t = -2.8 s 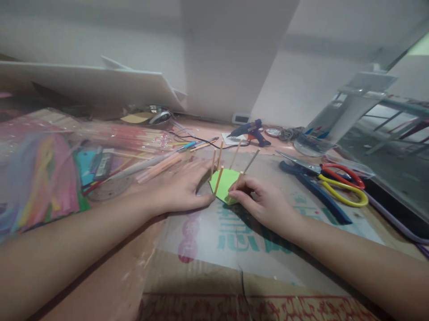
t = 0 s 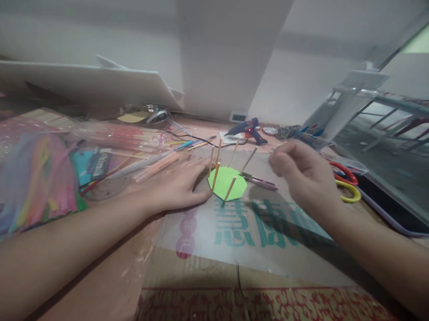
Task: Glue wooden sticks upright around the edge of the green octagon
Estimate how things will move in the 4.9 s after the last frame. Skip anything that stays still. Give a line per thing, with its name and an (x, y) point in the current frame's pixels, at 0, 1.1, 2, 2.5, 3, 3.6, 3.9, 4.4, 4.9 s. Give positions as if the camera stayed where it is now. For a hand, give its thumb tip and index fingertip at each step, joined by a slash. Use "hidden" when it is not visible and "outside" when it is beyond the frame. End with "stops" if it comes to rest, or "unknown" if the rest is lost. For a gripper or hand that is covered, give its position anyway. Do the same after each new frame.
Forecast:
left hand: (210, 190)/(218, 170) (210, 188)/(215, 162) (215, 183)/(216, 155) (197, 159)/(199, 161) (211, 178)/(210, 177) (215, 179)/(211, 183) (213, 175)/(210, 178) (197, 168)/(204, 157) unknown
right hand: (272, 153)/(274, 167) (270, 176)/(264, 165) (251, 184)/(244, 168) (262, 174)/(259, 170) (257, 180)/(253, 176) (249, 185)/(249, 187) (252, 183)/(251, 184) (259, 179)/(253, 170) (252, 193)/(251, 160)

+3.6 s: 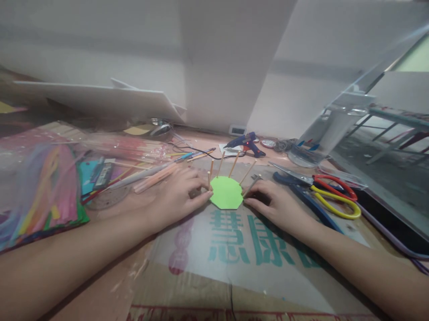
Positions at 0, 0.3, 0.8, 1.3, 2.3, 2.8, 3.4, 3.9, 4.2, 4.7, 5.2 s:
left hand: (211, 192)/(207, 195) (209, 188)/(206, 190) (195, 180)/(202, 169) unknown
right hand: (245, 198)/(245, 200) (248, 196)/(247, 197) (255, 192)/(250, 183) (248, 207)/(248, 173) (246, 204)/(243, 174) (259, 187)/(256, 188) stops

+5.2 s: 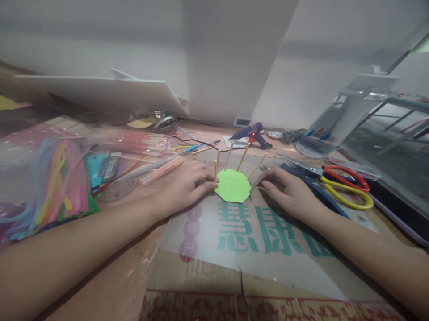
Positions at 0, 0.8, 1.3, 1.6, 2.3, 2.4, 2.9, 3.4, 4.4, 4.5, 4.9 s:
left hand: (217, 184)/(214, 187) (217, 185)/(215, 187) (221, 193)/(210, 180) (221, 195)/(216, 164) (216, 189)/(217, 168) (216, 190)/(215, 170) (214, 178)/(209, 158) (216, 191)/(221, 187) (216, 200)/(218, 195) (218, 202)/(217, 196) (216, 181)/(215, 160)
right hand: (265, 181)/(261, 181) (254, 185)/(252, 191) (262, 177)/(256, 172) (263, 179)/(256, 176) (251, 178)/(246, 180) (251, 180)/(246, 181) (249, 178)/(248, 182) (247, 180)/(246, 188) (262, 171)/(264, 171) (271, 167)/(272, 173) (273, 189)/(274, 191)

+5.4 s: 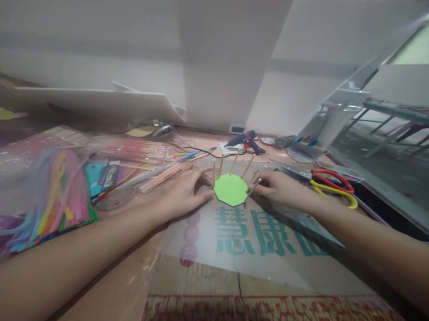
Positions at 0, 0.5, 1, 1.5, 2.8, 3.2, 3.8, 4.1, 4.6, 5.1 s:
green octagon with upright sticks: (231, 189) (232, 187) (228, 187) (229, 187) (230, 190) (229, 190) (228, 192) (229, 191) (241, 170) (237, 178)
left hand: (214, 193)/(215, 180) (215, 195)/(211, 174) (220, 196)/(216, 174) (217, 197)/(216, 166) (218, 197)/(213, 169) (209, 183)/(210, 182) (211, 183)/(213, 186) (209, 183)/(213, 177) (215, 172)/(214, 161) (210, 172)/(211, 167)
right hand: (248, 188)/(251, 191) (257, 184)/(248, 171) (248, 197)/(244, 166) (252, 198)/(245, 170) (246, 201)/(240, 181) (248, 199)/(240, 174) (243, 202)/(238, 176) (240, 203)/(239, 171) (256, 175)/(239, 161) (256, 186)/(244, 156)

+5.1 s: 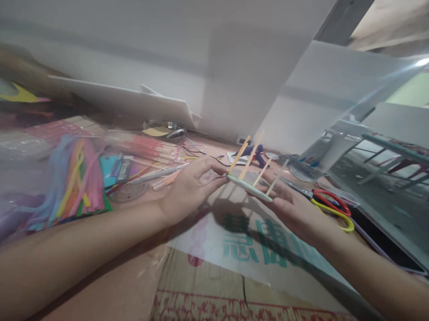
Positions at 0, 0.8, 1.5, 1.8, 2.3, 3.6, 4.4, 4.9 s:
green octagon with upright sticks: (249, 187) (248, 205) (249, 201) (245, 205) (243, 209) (244, 210) (258, 211) (258, 211)
left hand: (226, 178)/(227, 174) (214, 195)/(224, 194) (218, 197)/(227, 203) (220, 201)/(227, 201) (219, 204)/(228, 204) (218, 203)/(229, 205) (212, 175)/(217, 174) (211, 167)/(207, 166)
right hand: (269, 196)/(255, 168) (261, 199)/(249, 205) (266, 195)/(254, 198) (279, 262)/(261, 258) (249, 236)/(235, 225) (252, 244)/(238, 236) (264, 255)/(254, 259) (262, 252)/(252, 257)

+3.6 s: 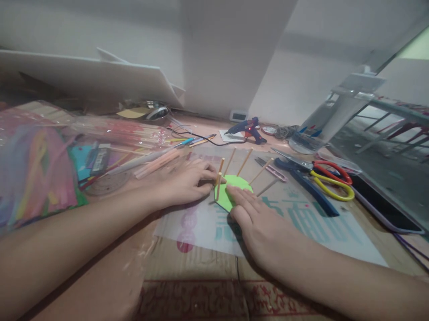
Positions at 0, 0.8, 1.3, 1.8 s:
green octagon with upright sticks: (232, 192) (248, 192) stops
left hand: (211, 185)/(223, 186) (201, 156)/(207, 154) (201, 147)/(197, 147) (188, 142)/(188, 145)
right hand: (247, 224)/(232, 217) (259, 235)/(248, 238) (256, 232)/(246, 237) (251, 215)/(239, 209)

